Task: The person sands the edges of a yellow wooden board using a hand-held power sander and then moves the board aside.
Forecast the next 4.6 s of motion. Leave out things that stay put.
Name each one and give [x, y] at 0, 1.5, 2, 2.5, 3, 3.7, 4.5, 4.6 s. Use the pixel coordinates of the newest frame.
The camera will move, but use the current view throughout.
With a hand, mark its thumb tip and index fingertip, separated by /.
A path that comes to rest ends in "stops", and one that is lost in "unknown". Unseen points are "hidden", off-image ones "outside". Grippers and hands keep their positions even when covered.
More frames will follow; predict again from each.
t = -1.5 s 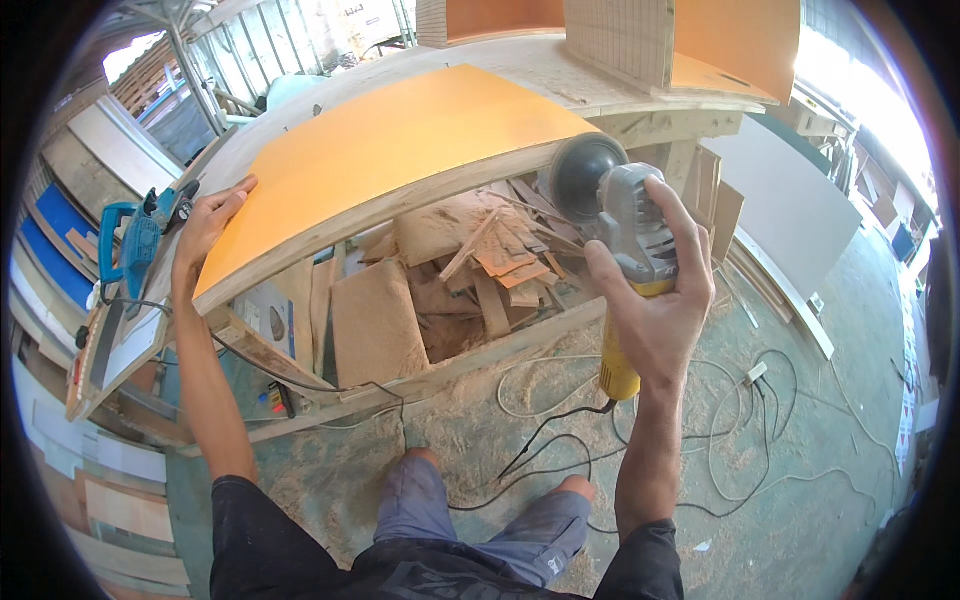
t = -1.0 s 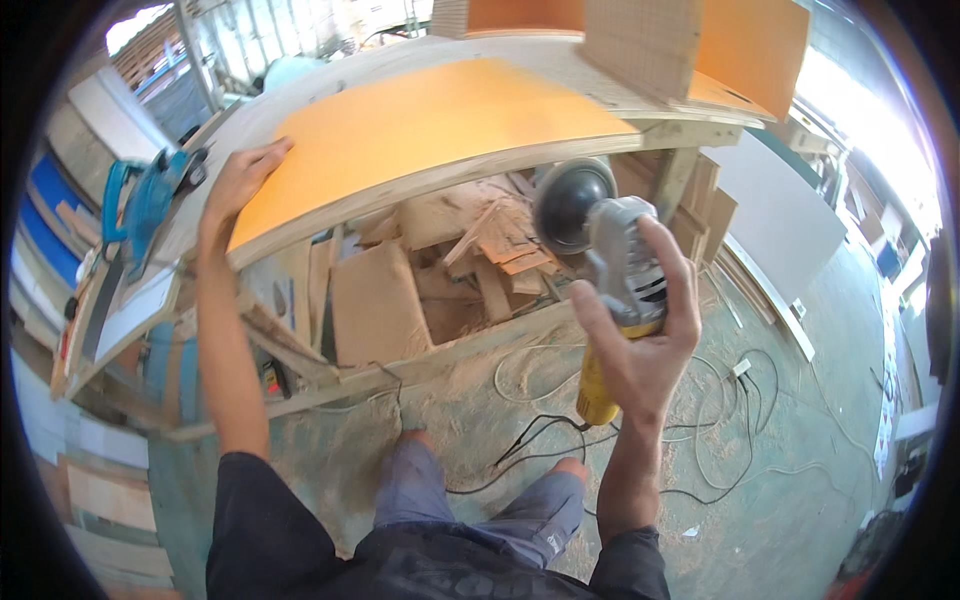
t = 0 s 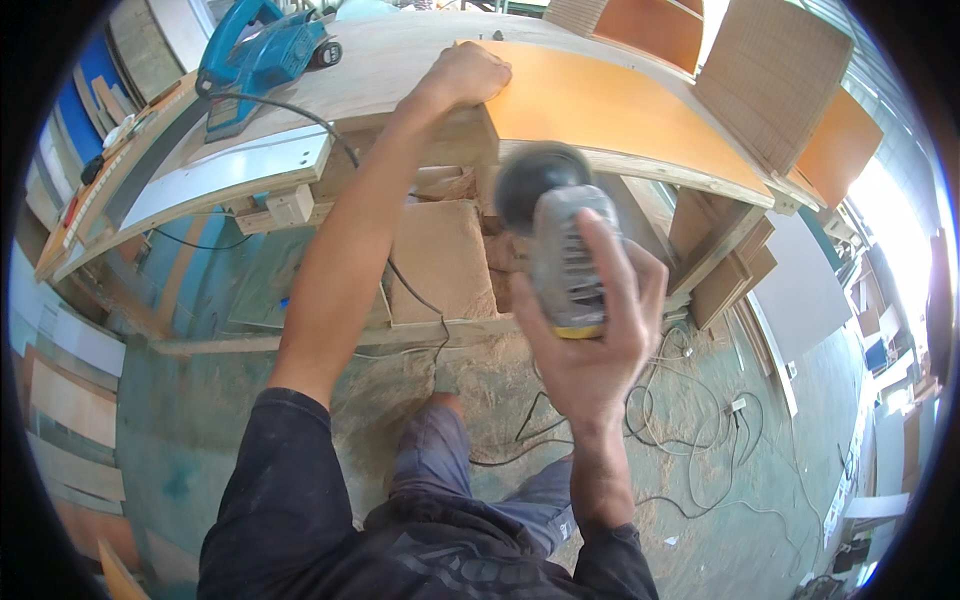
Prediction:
yellow and grey power sander: [564, 244] [671, 245] [719, 254] [748, 262] [763, 264] [779, 284] [566, 245] [558, 243]
left hand: [513, 73]/[504, 73] [486, 70]/[481, 68] [485, 69]/[476, 67] [477, 69]/[468, 67] [472, 66]/[461, 67] [471, 65]/[461, 64] [502, 72]/[500, 71] [503, 70]/[500, 72]
right hand: [535, 288]/[588, 217] [639, 271]/[694, 215] [695, 270]/[741, 225] [726, 271]/[767, 234] [745, 270]/[780, 237] [768, 280]/[799, 261] [535, 293]/[583, 217] [531, 291]/[579, 216]

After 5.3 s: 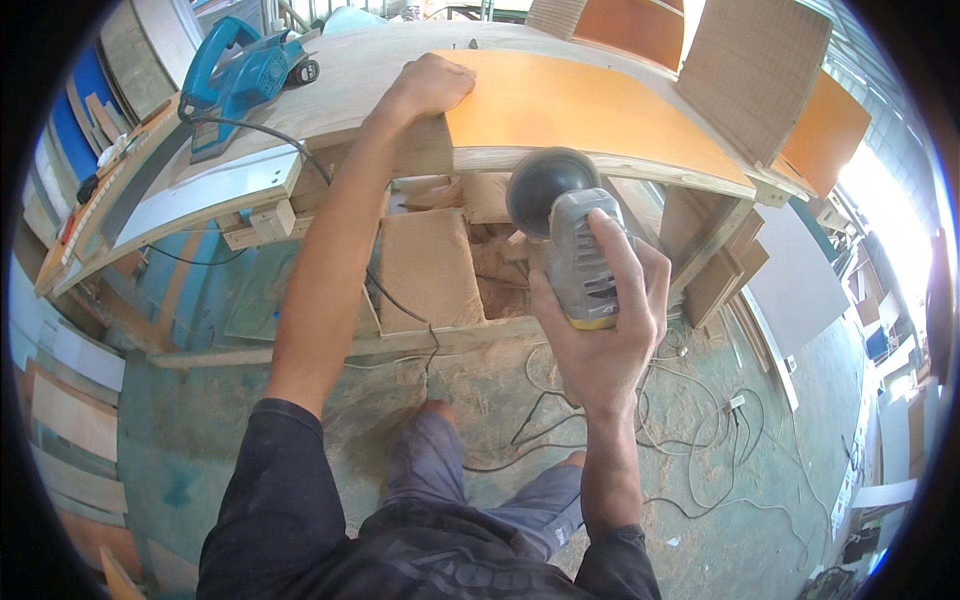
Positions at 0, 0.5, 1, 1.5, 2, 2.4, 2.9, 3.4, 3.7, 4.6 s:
yellow and grey power sander: [576, 243] [659, 242] [724, 252] [755, 263] [692, 388] [564, 452] [575, 436] [613, 423] [646, 370] [517, 240]
left hand: [475, 81]/[470, 78] [457, 80]/[454, 78] [446, 78]/[441, 77] [446, 74]/[437, 77] [447, 70]/[441, 68] [460, 55]/[460, 56] [441, 54]/[443, 55] [449, 77]/[449, 74] [465, 80]/[461, 79] [477, 77]/[471, 86]
right hand: [547, 283]/[594, 213] [628, 273]/[679, 217] [703, 268]/[744, 225] [742, 263]/[775, 232] [720, 363]/[733, 357] [588, 416]/[590, 412] [565, 414]/[565, 410] [637, 390]/[642, 373] [641, 369]/[688, 316] [504, 282]/[534, 185]

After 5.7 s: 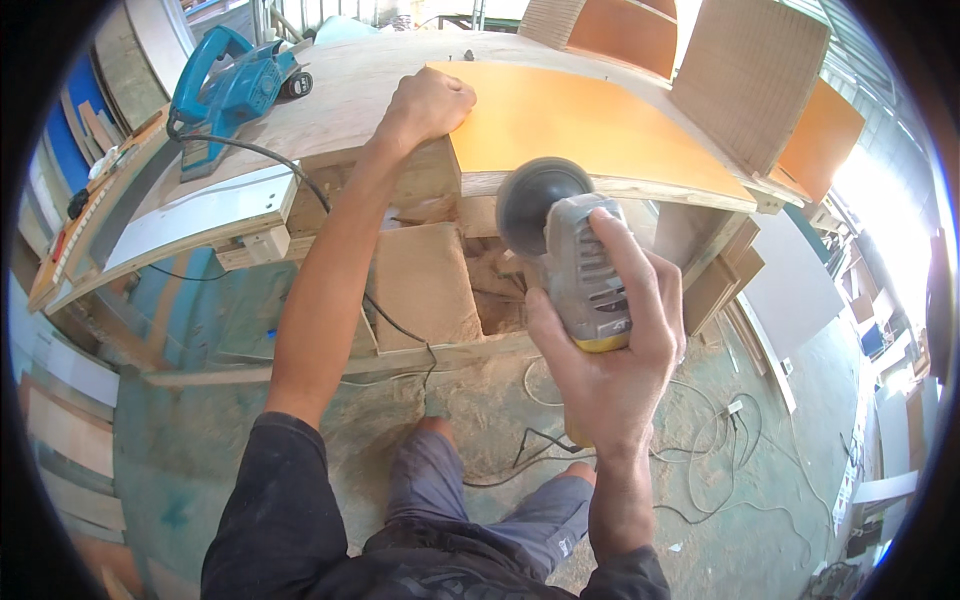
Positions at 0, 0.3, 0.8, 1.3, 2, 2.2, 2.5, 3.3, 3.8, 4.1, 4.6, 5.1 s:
yellow and grey power sander: [574, 262] [612, 262] [670, 263] [715, 272] [752, 278] [759, 276] [765, 277] [599, 282] [508, 267] [511, 265] [576, 272] [552, 263]
left hand: [466, 95]/[465, 101] [465, 93]/[460, 100] [456, 91]/[449, 94] [441, 94]/[439, 91] [433, 95]/[432, 90] [428, 95]/[426, 92] [427, 93]/[424, 89] [468, 93]/[456, 99] [464, 93]/[462, 99] [468, 94]/[464, 104] [469, 93]/[464, 102] [469, 90]/[455, 93]
right hand: [550, 304]/[599, 218] [585, 298]/[634, 217] [650, 287]/[694, 221] [698, 281]/[732, 229] [740, 271]/[770, 232] [749, 272]/[776, 235] [758, 268]/[784, 236] [577, 323]/[634, 252] [488, 321]/[524, 228] [483, 317]/[519, 226] [544, 309]/[597, 230] [520, 314]/[564, 225]

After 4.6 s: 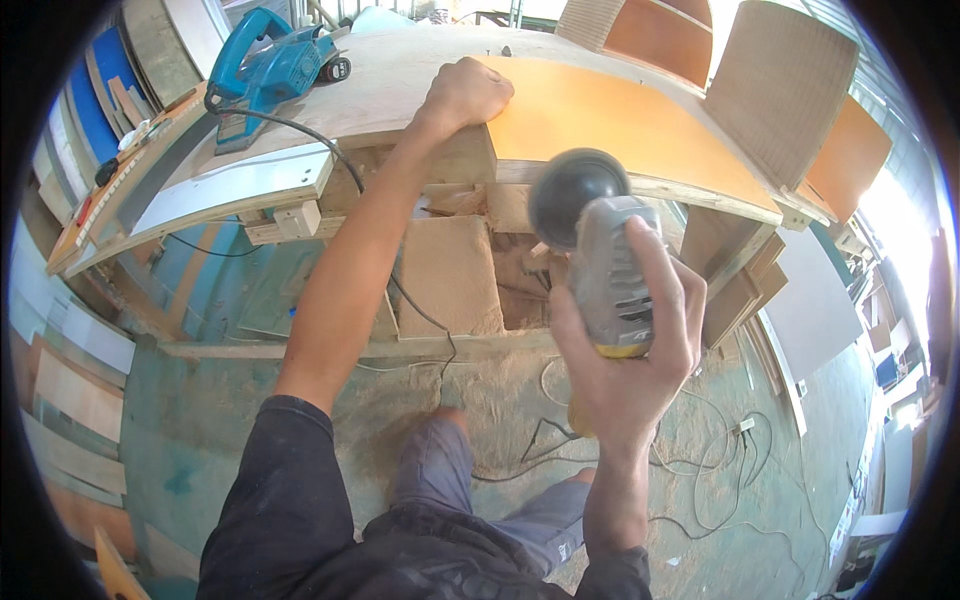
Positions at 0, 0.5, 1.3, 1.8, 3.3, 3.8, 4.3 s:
yellow and grey power sander: [603, 262] [580, 252] [696, 266] [738, 273] [789, 296] [727, 425] [651, 532]
left hand: [504, 85]/[499, 95] [505, 82]/[490, 85] [491, 82]/[480, 87] [477, 85]/[475, 84] [471, 85]/[468, 81] [558, 85]/[528, 83] [522, 169]/[487, 122]
right hand: [569, 298]/[626, 221] [545, 301]/[594, 214] [669, 290]/[719, 229] [717, 287]/[759, 237] [784, 289]/[810, 263] [747, 398]/[761, 388] [673, 532]/[673, 510]

